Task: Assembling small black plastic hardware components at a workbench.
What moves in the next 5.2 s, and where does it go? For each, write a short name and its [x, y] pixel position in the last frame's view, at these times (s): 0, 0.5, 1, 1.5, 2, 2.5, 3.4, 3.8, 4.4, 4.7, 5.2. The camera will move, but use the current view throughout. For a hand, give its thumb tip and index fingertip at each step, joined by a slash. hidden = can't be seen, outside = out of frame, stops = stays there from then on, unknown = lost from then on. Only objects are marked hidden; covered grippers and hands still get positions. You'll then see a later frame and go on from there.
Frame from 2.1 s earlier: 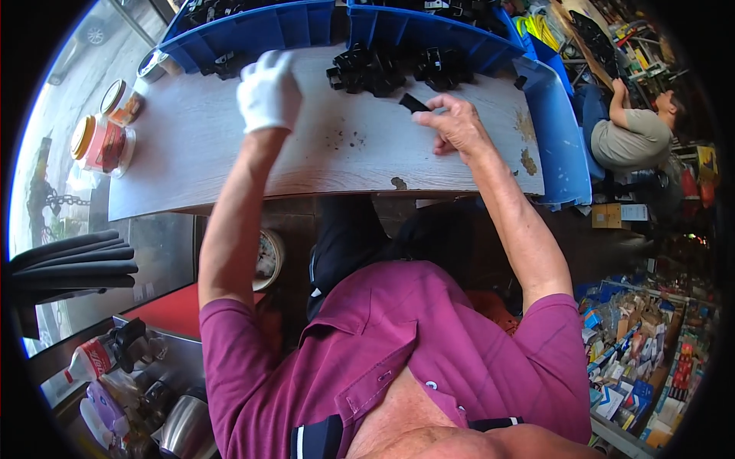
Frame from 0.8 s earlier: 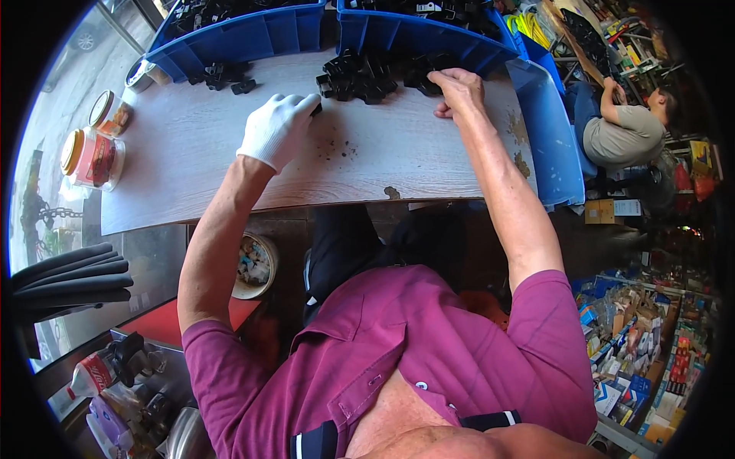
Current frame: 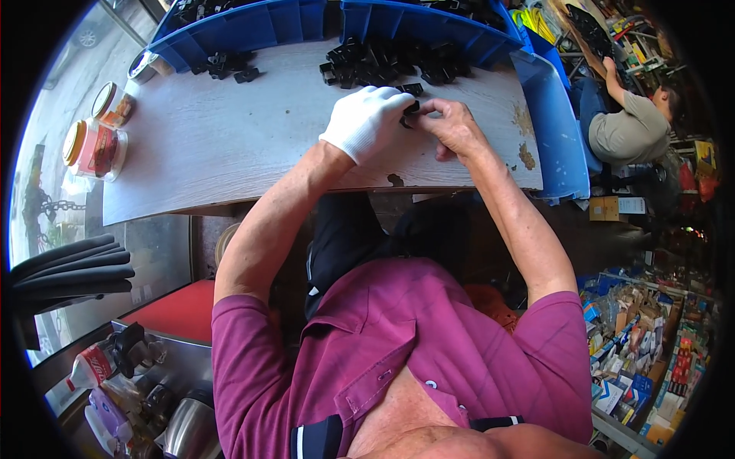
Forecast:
black plastic clip: [411, 108] [410, 118] [403, 120] [507, 96] hidden hidden hidden hidden hidden hidden hidden
black plastic housing: [409, 119] [422, 119] [414, 121] [511, 98] hidden hidden hidden hidden hidden hidden hidden
black plastic clip: [247, 75] [247, 75] [247, 75] [266, 76] [331, 93] [354, 89] [392, 88] [389, 89] [409, 111] [406, 114] [440, 97]
black plastic housing: [410, 90] [410, 90] [410, 90] [410, 90] [406, 90] [409, 91] [404, 105] [406, 107] [417, 110] [410, 114] [446, 100]
left hand: [399, 110]/[410, 100] [399, 116]/[414, 105] [376, 112]/[389, 94] [261, 76]/[257, 80] [320, 99]/[324, 88] [362, 94]/[360, 76] [391, 92]/[385, 80] [381, 95]/[378, 81] [393, 114]/[408, 104] [388, 128]/[401, 109] [241, 70]/[242, 56]
right hand: [415, 117]/[419, 116] [413, 125]/[414, 115] [414, 130]/[418, 119] [508, 92]/[512, 95] [414, 97]/[421, 82] [416, 96]/[415, 92] [407, 112]/[403, 99] [396, 113]/[400, 101] [405, 119]/[402, 105] [402, 122]/[398, 108] [441, 103]/[450, 97]

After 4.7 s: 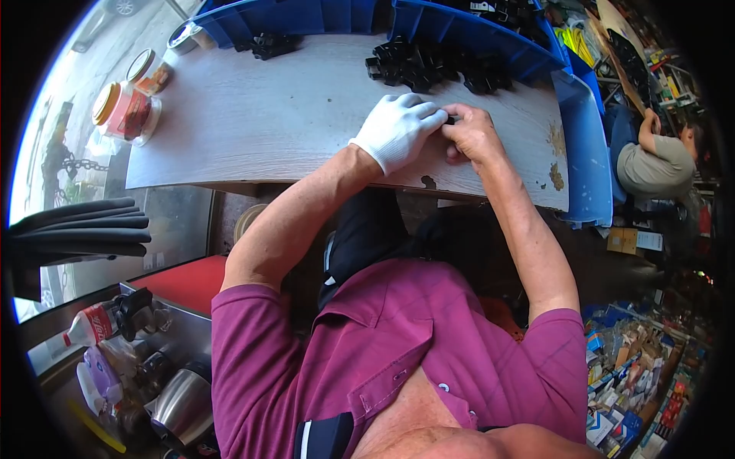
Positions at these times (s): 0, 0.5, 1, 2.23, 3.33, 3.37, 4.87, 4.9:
black plastic clip: [447, 119] [482, 108] hidden hidden hidden hidden hidden hidden
black plastic housing: [451, 119] [485, 110] hidden hidden hidden hidden hidden hidden
black plastic clip: hidden hidden [322, 47] [329, 52] [466, 116] [467, 116] hidden hidden
black plastic housing: hidden hidden hidden [459, 97] [472, 115] [473, 116] hidden hidden
left hand: [427, 130]/[442, 114] [287, 54]/[289, 40] [319, 52]/[316, 47] [325, 56]/[330, 40] [446, 117]/[460, 107] [446, 119]/[460, 108] [324, 91]/[325, 88] [324, 91]/[324, 88]
right hand: [441, 126]/[438, 112] [481, 114]/[489, 109] [493, 95]/[498, 96] [461, 106]/[467, 103] [460, 123]/[457, 111] [459, 124]/[456, 111] [462, 79]/[474, 86] [459, 79]/[472, 85]

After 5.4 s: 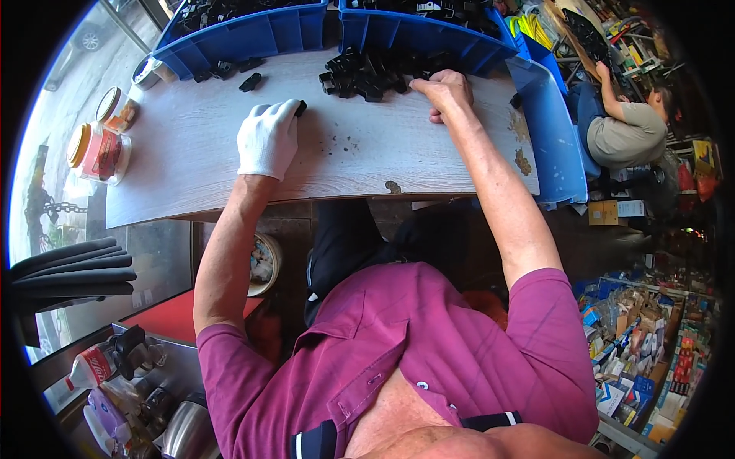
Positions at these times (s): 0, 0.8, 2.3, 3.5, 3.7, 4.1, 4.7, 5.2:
black plastic clip: [250, 81] [250, 81] hidden [347, 114] [347, 116] [386, 111] [416, 117] [421, 120]
black plastic clip: [301, 108] [393, 110] hidden hidden hidden hidden hidden hidden
black plastic housing: [418, 79] [404, 114] hidden hidden hidden hidden hidden hidden
black plastic housing: hidden hidden [443, 77] [424, 92] [421, 91] [406, 115] [427, 117] [427, 120]
left hand: [294, 114]/[298, 103] [383, 112]/[391, 98] [312, 111]/[316, 99] [341, 123]/[345, 108] [340, 126]/[345, 110] [378, 119]/[387, 104] [402, 119]/[414, 112] [400, 133]/[414, 117]
right hand: [419, 82]/[430, 84] [390, 121]/[391, 113] [445, 85]/[453, 79] [428, 103]/[437, 83] [420, 102]/[429, 86] [408, 123]/[417, 114] [412, 126]/[414, 117] [415, 131]/[414, 118]

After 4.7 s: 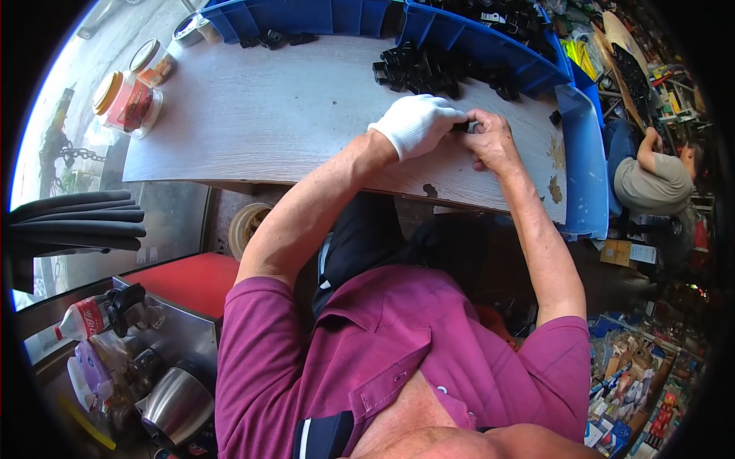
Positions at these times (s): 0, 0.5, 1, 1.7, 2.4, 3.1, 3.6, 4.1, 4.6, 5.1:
black plastic clip: [462, 125] [466, 129] [462, 128] [496, 115] hidden hidden hidden hidden hidden hidden
black plastic housing: [471, 126] [470, 130] [465, 127] [497, 117] hidden hidden hidden hidden hidden hidden
black plastic clip: hidden hidden hidden hidden hidden [269, 53] [316, 78] [383, 93] [421, 108] [425, 110]
black plastic housing: hidden hidden hidden hidden hidden [516, 100] [514, 101] [503, 106] [494, 110] [482, 110]
left hand: [446, 124]/[459, 119] [442, 138]/[458, 124] [439, 134]/[455, 122] [434, 133]/[437, 125] [376, 92]/[385, 75] [273, 53]/[266, 53] [310, 85]/[306, 82] [380, 101]/[376, 86] [416, 119]/[413, 102] [420, 119]/[417, 100]
right hand: [454, 132]/[457, 123] [455, 138]/[456, 124] [453, 133]/[451, 122] [496, 119]/[503, 121] [540, 123]/[542, 123] [502, 103]/[513, 94] [500, 101]/[511, 92] [501, 111]/[502, 114] [497, 113]/[499, 117] [482, 115]/[492, 105]

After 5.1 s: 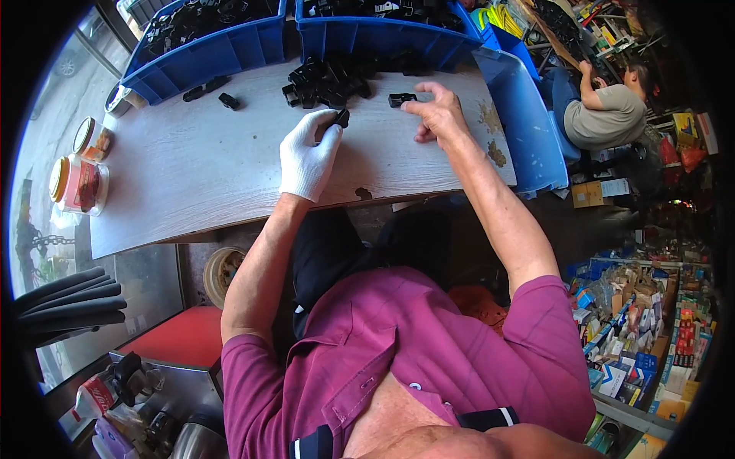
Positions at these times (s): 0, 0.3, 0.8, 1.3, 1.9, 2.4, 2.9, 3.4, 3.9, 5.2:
black plastic clip: [341, 118] [349, 120] [379, 120] [385, 123] [423, 92] hidden hidden hidden hidden hidden
black plastic housing: [402, 100] [390, 101] [391, 118] [390, 122] [426, 95] hidden hidden hidden hidden hidden
black plastic clip: [229, 101] [229, 101] [229, 101] [229, 101] [230, 98] [247, 98] [266, 109] [343, 121] [364, 128] [470, 92]
black plastic housing: hidden hidden hidden hidden hidden hidden [372, 86] [365, 123] [375, 124] [474, 94]
black plastic clip: [193, 94] [193, 94] [193, 94] [193, 94] [193, 94] [193, 94] [193, 94] [193, 94] [193, 94] [213, 100]
left hand: [337, 128]/[331, 111] [344, 127]/[344, 109] [365, 122]/[380, 111] [368, 136]/[380, 120] [243, 104]/[234, 99] [241, 105]/[243, 100] [262, 115]/[262, 104] [332, 126]/[340, 110] [356, 124]/[369, 115] [208, 108]/[214, 93]
right hand: [401, 105]/[411, 91] [397, 113]/[402, 103] [389, 129]/[387, 117] [387, 132]/[382, 120] [426, 101]/[432, 100] [390, 96]/[403, 86] [368, 95]/[380, 83] [373, 134]/[377, 124] [373, 137]/[379, 127] [467, 88]/[474, 90]

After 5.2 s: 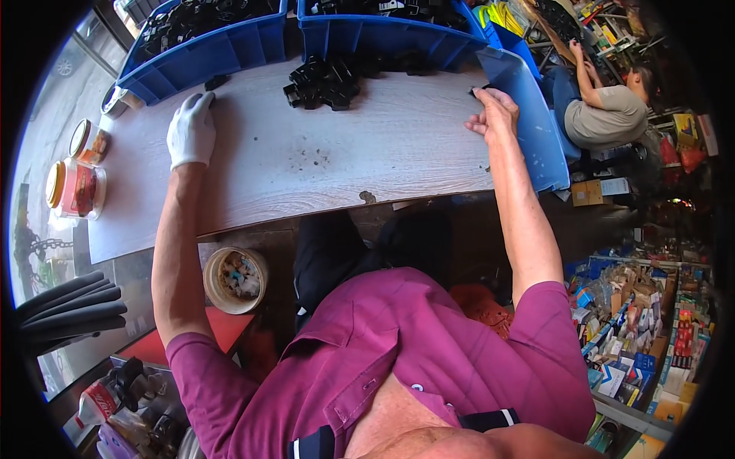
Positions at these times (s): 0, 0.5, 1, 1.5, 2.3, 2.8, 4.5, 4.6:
black plastic clip: [210, 101] [230, 103] [229, 103] [226, 109] [226, 109] hidden [385, 117] [417, 96]
black plastic housing: hidden hidden [422, 77] [401, 101] [357, 118] [352, 118] [393, 117] [424, 98]
black plastic housing: hidden [426, 68] [428, 90] [402, 117] [389, 114] [376, 115] stops
left hand: [205, 108]/[211, 94] [223, 111]/[227, 97] [224, 110]/[225, 97] [362, 123]/[352, 91] [341, 105]/[346, 90] [241, 109]/[243, 95] [226, 80]/[224, 64] [217, 87]/[214, 75]
right hand: [469, 87]/[476, 89] [413, 71]/[424, 62] [427, 79]/[432, 85] [401, 102]/[408, 110] [395, 100]/[399, 114] [363, 115]/[377, 118] [381, 125]/[389, 113] [418, 104]/[424, 100]

